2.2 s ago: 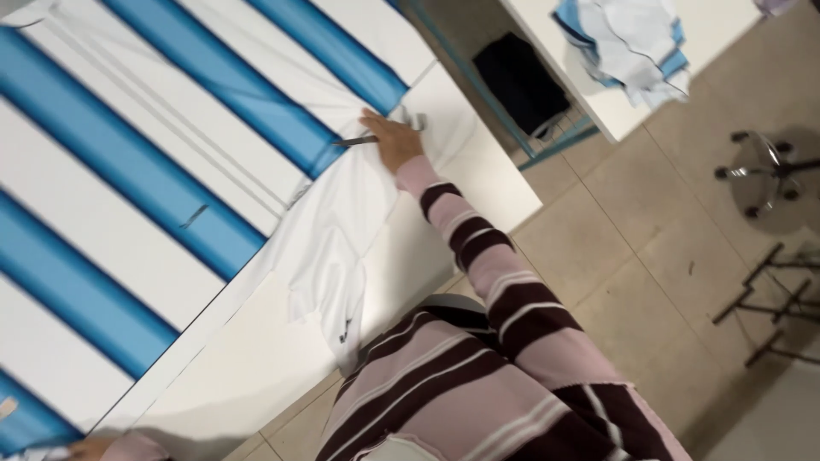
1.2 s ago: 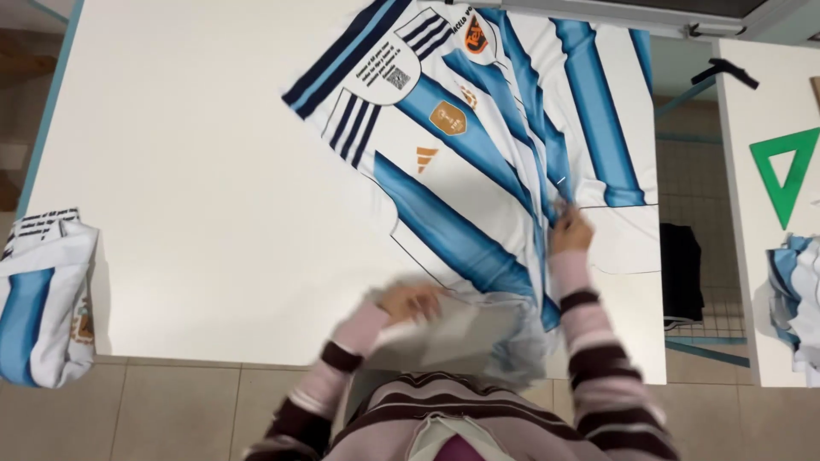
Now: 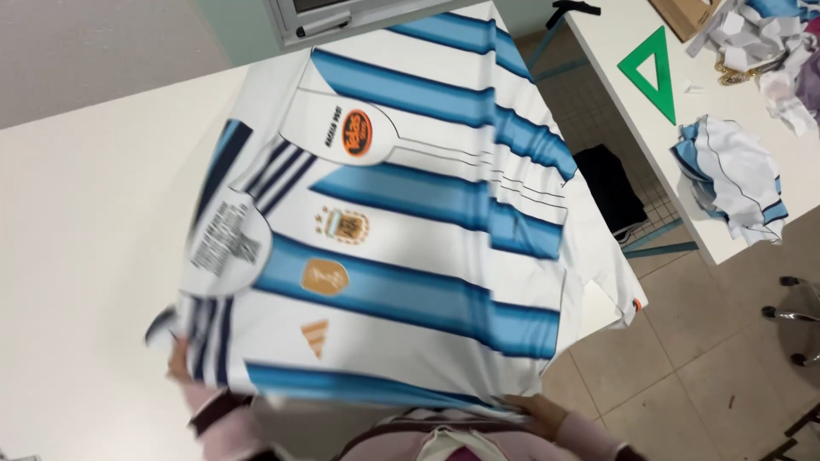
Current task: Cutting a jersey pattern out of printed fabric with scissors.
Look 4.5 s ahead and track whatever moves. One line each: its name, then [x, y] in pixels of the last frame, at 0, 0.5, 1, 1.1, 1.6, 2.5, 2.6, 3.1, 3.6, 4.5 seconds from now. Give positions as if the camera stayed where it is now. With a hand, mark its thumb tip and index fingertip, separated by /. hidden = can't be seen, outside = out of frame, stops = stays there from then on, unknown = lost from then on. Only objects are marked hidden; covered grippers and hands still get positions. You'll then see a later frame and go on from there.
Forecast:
blue and white printed jersey fabric sheet: [391, 224] [391, 157] [391, 28] [372, 92] [368, 208] [384, 221] [385, 222] [396, 223] [413, 238] [408, 221]
metal scissors: [512, 407] [570, 293] [664, 106] [691, 53] [588, 256] [600, 278] [597, 275] [593, 271] [596, 280] [595, 251]

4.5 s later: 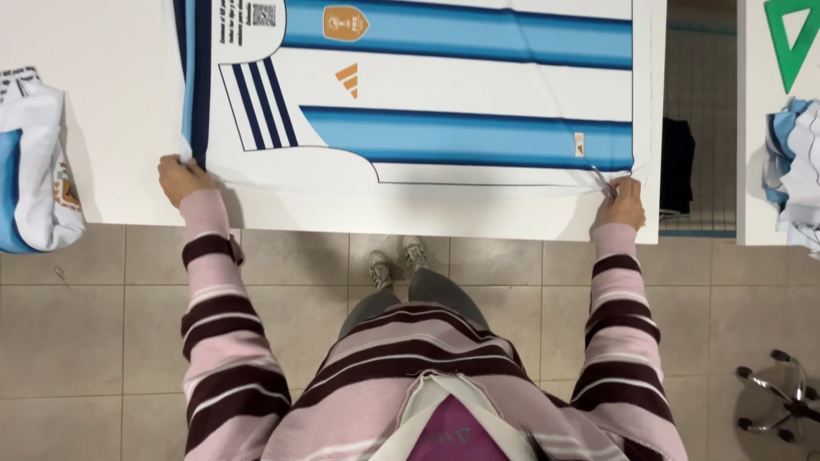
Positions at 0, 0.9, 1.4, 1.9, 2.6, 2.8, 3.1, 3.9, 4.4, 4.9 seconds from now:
blue and white printed jersey fabric sheet: [416, 70] outside [436, 56] [427, 117] [416, 140] [414, 139] [416, 141] [415, 146] [412, 145] [435, 121]
metal scissors: [607, 186] [689, 52] [686, 226] [644, 271] [629, 266] [629, 260] [627, 262] [606, 206] [605, 205] [631, 160]
left hand: [187, 163]/[176, 158] outside [187, 154]/[180, 141] [219, 229]/[207, 223] [218, 247]/[209, 244] [210, 252]/[203, 251] [207, 265]/[202, 263] [307, 162]/[290, 137] [313, 148]/[298, 121] [308, 158]/[290, 138]
right hand: [611, 193]/[613, 186] [700, 57]/[689, 59] [684, 234]/[683, 236] [638, 275]/[641, 271] [625, 271]/[626, 266] [623, 265]/[624, 259] [620, 266]/[624, 259] [615, 214]/[611, 203] [619, 213]/[616, 195] [638, 166]/[636, 162]

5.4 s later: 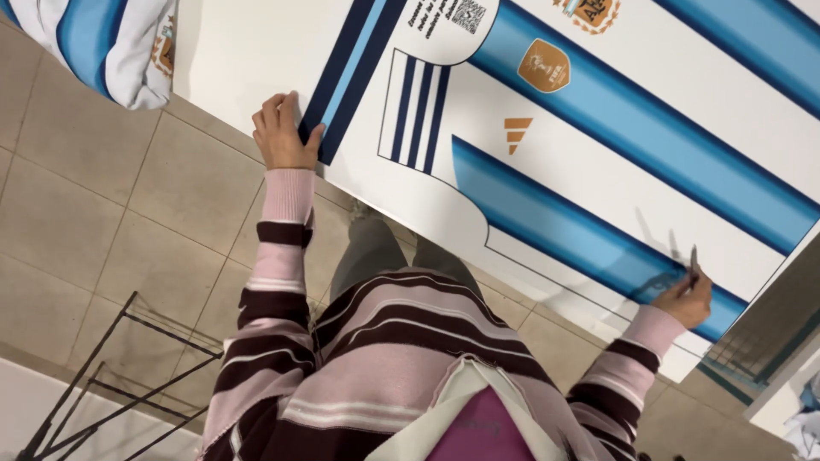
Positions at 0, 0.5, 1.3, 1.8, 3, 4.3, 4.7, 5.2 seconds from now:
blue and white printed jersey fabric sheet: [577, 128] [538, 171] [470, 164] [444, 165] [438, 154] [450, 163] [445, 161] [443, 153]
metal scissors: [693, 271] [475, 255] [313, 220] [314, 205] [316, 204] [321, 200] [318, 191] [323, 187]
left hand: [318, 128]/[296, 95] [342, 157]/[326, 149] [316, 157]/[315, 133] [316, 164]/[313, 138] [312, 162]/[311, 139] [318, 163]/[299, 151] [307, 159]/[309, 150] [305, 157]/[309, 149]
right hand: [692, 279]/[698, 270] [479, 266]/[480, 249] [295, 232]/[294, 241] [288, 211]/[297, 219] [287, 207]/[300, 222] [293, 203]/[302, 216] [287, 207]/[295, 193] [301, 195]/[306, 200]

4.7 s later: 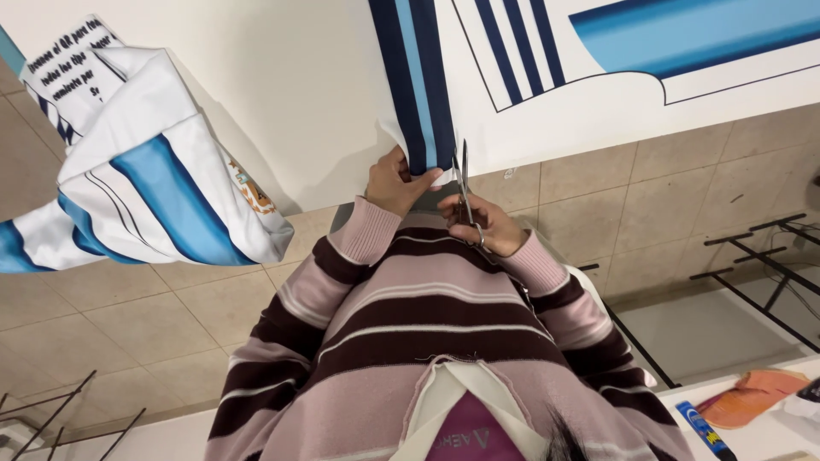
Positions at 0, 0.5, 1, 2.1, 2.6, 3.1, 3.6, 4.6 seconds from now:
blue and white printed jersey fabric sheet: [596, 70] [589, 64] [589, 68] [597, 72] [599, 69] [599, 64] [598, 64] [608, 53]
metal scissors: [465, 192] [464, 183] [465, 180] [467, 171] [466, 158] [463, 143] [464, 140] [465, 112]
right hand: [451, 229]/[444, 207] [453, 207]/[455, 205] [448, 201]/[455, 207] [448, 192]/[462, 206] [447, 177]/[455, 194] [445, 164]/[458, 183] [446, 160]/[463, 181] [445, 135]/[462, 158]

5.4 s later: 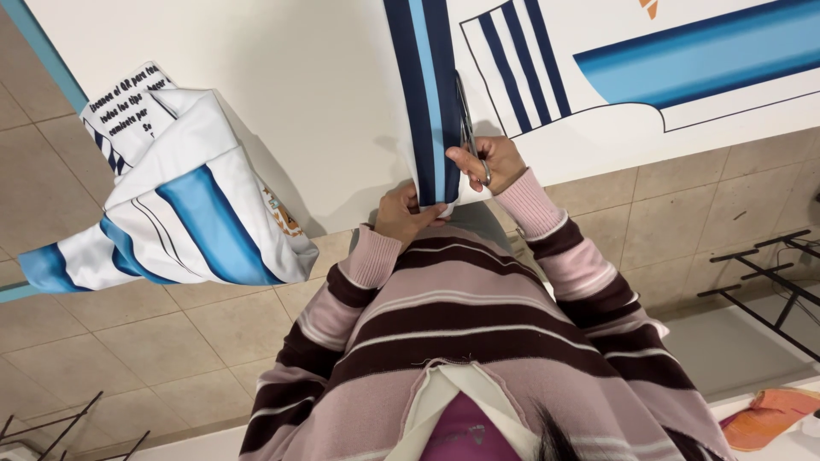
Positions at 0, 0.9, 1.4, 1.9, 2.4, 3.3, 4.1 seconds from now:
blue and white printed jersey fabric sheet: [602, 79] [610, 69] [610, 67] [658, 23] outside [645, 71] [605, 121]
metal scissors: [469, 131] [472, 112] [470, 108] [501, 145] [681, 28] [643, 198] [467, 271]
left hand: [442, 207]/[440, 193] [445, 211]/[444, 199] [445, 213]/[443, 203] [412, 163]/[402, 135] [441, 104]/[418, 47] [408, 236]/[412, 226] [415, 212]/[392, 194]
right hand: [449, 151]/[472, 173] [451, 131]/[471, 154] [448, 128]/[470, 150] [488, 174]/[486, 171] [643, 51]/[697, 18] [631, 199]/[636, 205] [457, 292]/[458, 269]

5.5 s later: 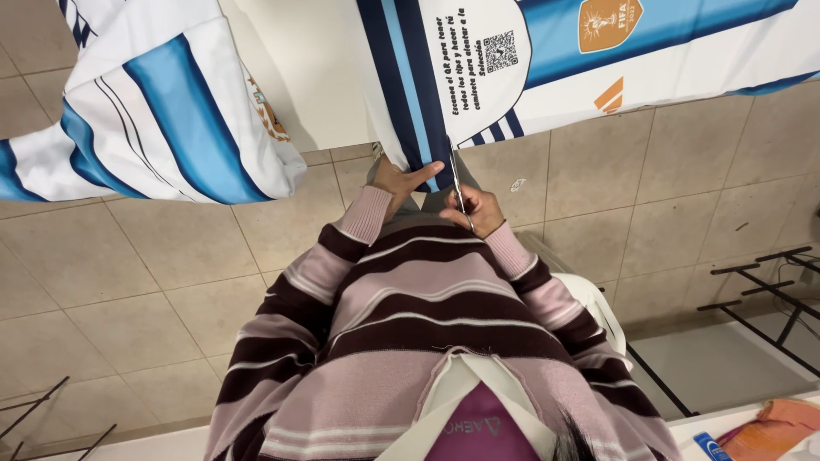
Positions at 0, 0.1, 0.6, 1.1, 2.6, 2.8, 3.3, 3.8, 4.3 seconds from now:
blue and white printed jersey fabric sheet: [589, 58] [590, 56] [590, 47] [593, 43] [588, 33] [589, 34] stops
metal scissors: [459, 186] [459, 184] [456, 178] [455, 170] [451, 145] [452, 142] [452, 128] [453, 127] [456, 120]
right hand: [440, 214]/[454, 208] [441, 214]/[455, 208] [440, 205]/[453, 204] [438, 194]/[449, 196] [433, 166]/[444, 176] [433, 165]/[447, 176] [434, 150]/[445, 167] [436, 151]/[448, 166] [435, 138]/[451, 155]

